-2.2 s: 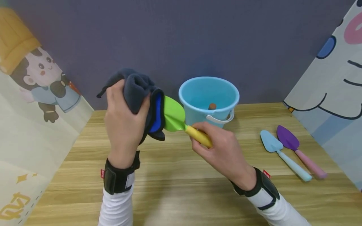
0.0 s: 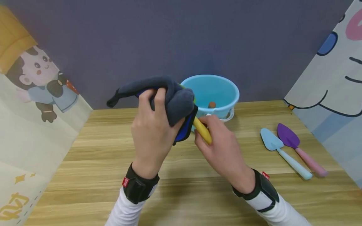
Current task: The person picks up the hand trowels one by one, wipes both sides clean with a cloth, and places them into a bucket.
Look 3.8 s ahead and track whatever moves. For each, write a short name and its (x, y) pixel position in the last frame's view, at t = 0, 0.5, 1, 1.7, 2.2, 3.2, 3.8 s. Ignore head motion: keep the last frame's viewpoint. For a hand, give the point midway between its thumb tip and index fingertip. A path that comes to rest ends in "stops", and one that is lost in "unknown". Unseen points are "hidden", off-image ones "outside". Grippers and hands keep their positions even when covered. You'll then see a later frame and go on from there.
dark gray and blue cloth: (175, 102) (177, 103) (172, 103) (164, 100) (151, 95) (145, 92) (148, 92)
green trowel with yellow handle: (196, 122) (193, 123) (191, 122) (186, 121) (184, 123) (210, 91) (213, 96)
left hand: (176, 99) (176, 99) (172, 97) (161, 94) (147, 88) (143, 87) (146, 87)
right hand: (200, 128) (197, 131) (196, 132) (195, 135) (194, 136) (221, 98) (223, 100)

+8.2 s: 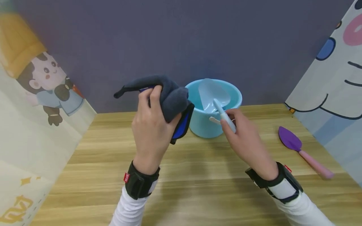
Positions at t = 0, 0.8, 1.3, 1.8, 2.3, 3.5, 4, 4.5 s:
dark gray and blue cloth: (172, 100) (183, 103) (182, 103) (182, 103) (176, 101) (154, 96) (149, 94) (170, 100)
light blue trowel: (222, 111) (202, 123) (201, 125) (199, 125) (197, 125) (192, 125) (193, 123) (201, 113)
left hand: (172, 98) (183, 100) (182, 100) (181, 99) (177, 97) (149, 89) (146, 88) (169, 95)
right hand: (225, 117) (199, 121) (199, 128) (198, 131) (197, 132) (193, 135) (194, 132) (202, 123)

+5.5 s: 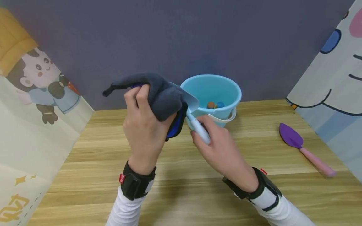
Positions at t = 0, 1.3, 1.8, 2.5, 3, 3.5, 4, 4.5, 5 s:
dark gray and blue cloth: (164, 99) (149, 99) (173, 104) (167, 102) (154, 98) (146, 96) (143, 94) (145, 95) (147, 95)
light blue trowel: (192, 119) (195, 115) (195, 126) (191, 129) (184, 129) (183, 129) (187, 126) (215, 96) (219, 87)
left hand: (162, 94) (146, 90) (173, 99) (166, 96) (153, 92) (143, 90) (141, 87) (144, 88) (146, 90)
right hand: (194, 129) (198, 122) (195, 130) (194, 134) (192, 137) (191, 137) (192, 132) (229, 104) (231, 88)

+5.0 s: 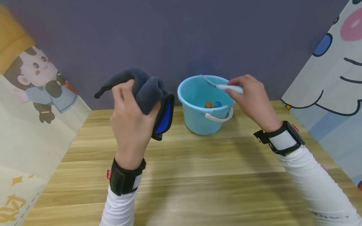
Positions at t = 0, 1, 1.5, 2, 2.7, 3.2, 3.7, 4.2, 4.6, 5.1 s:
dark gray and blue cloth: (149, 94) (153, 96) (155, 96) (157, 96) stops
light blue trowel: (219, 86) (221, 98) (222, 104) stops
purple trowel with pink handle: (297, 146) (297, 146) (297, 146) (297, 146) (297, 146) (297, 149) (293, 148) (288, 145) (285, 139) (263, 128)
left hand: (147, 89) (152, 91) (154, 91) (157, 92) stops
right hand: (230, 88) (221, 98) (226, 98) (247, 106) (299, 139) (311, 155) unknown

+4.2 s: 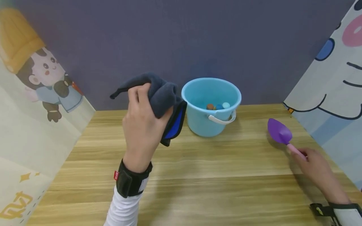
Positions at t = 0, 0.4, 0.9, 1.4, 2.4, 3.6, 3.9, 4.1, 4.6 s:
dark gray and blue cloth: (162, 98) (164, 98) (164, 97) (166, 98) (182, 103) (188, 105) (186, 104) (184, 103) (180, 92)
purple trowel with pink handle: (290, 146) (287, 138) (269, 124) (234, 113) (202, 125) (205, 134) (204, 132) (202, 131) (200, 121)
left hand: (162, 95) (164, 95) (164, 94) (165, 94) (182, 100) (189, 100) (186, 99) (184, 97) (178, 86)
right hand: (299, 153) (294, 146) (277, 132) (241, 121) (203, 130) (203, 139) (203, 140) (202, 141) (203, 134)

